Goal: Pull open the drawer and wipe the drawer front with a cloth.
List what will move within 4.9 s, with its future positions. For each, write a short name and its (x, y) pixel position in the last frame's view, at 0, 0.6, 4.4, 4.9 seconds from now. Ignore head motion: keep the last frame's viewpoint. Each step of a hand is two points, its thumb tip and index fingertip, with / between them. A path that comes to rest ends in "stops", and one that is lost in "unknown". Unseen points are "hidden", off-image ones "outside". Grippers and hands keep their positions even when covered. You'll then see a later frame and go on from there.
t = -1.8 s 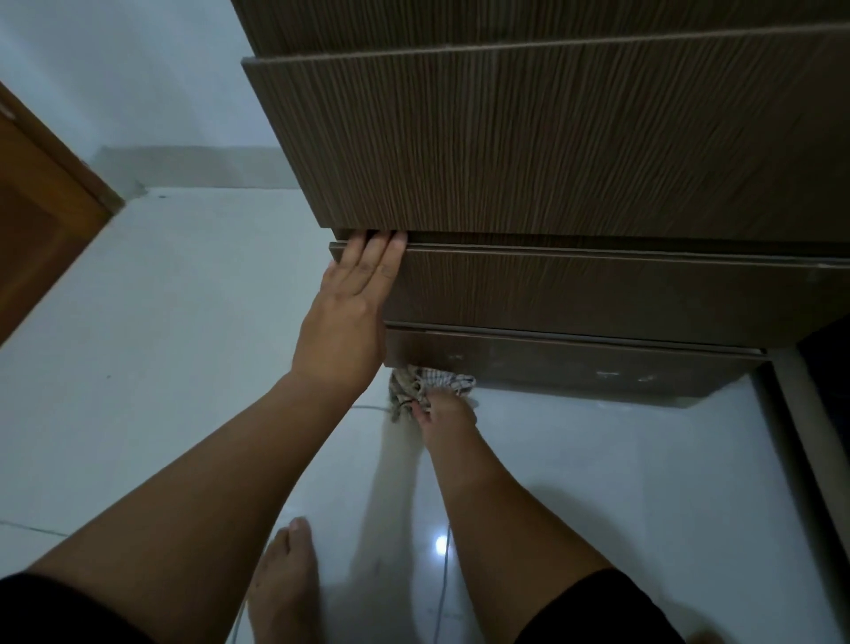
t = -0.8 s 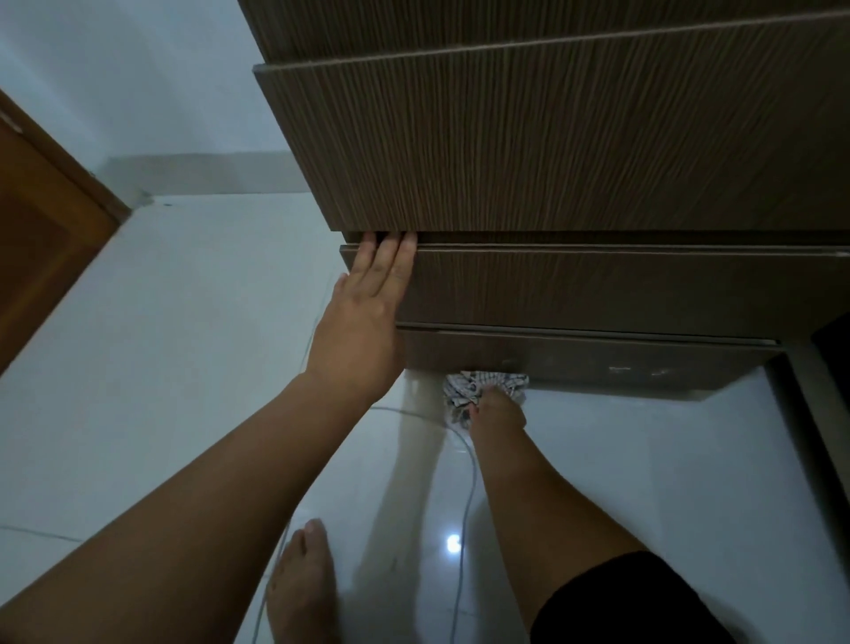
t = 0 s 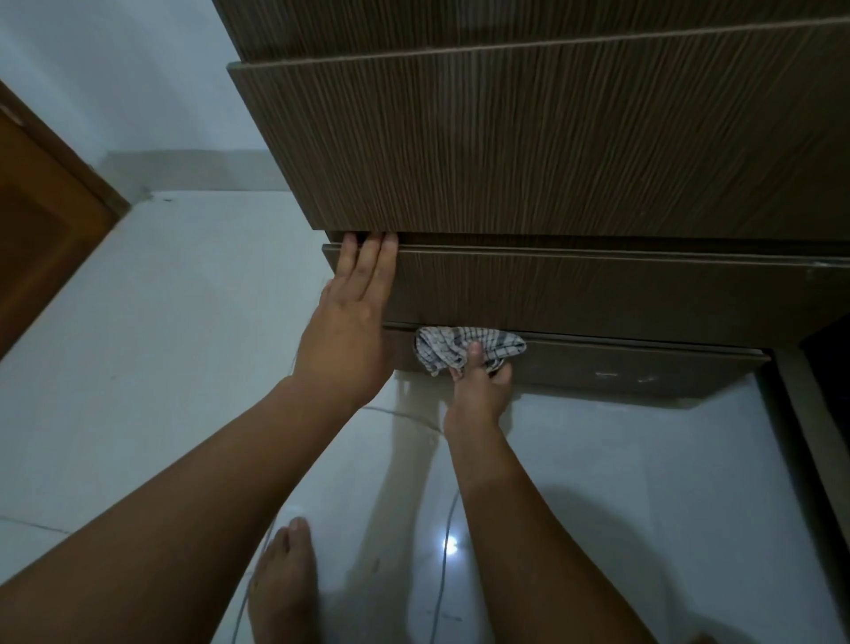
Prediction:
checkered cloth: (465, 348) (467, 365) hidden (587, 364)
right hand: (467, 348)/(483, 347) (468, 367)/(480, 360) unknown

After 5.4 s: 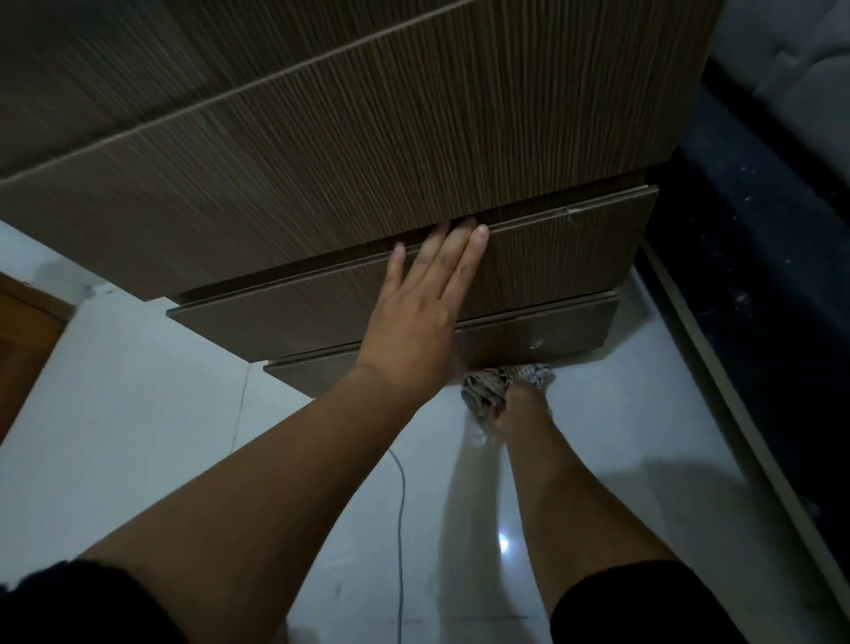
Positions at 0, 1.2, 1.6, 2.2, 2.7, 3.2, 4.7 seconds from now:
checkered cloth: (503, 386) (541, 356) (568, 327) (544, 374) (519, 389) (395, 426) outside
left hand: (434, 324)/(475, 222) (490, 313)/(541, 207) (498, 309)/(542, 205) (487, 313)/(537, 209) (514, 349)/(536, 256) (404, 371)/(427, 382) outside
right hand: (515, 383)/(502, 389) (548, 362)/(556, 360) (588, 334)/(593, 332) (554, 377)/(554, 385) (505, 381)/(519, 367) (414, 423)/(393, 395) unknown

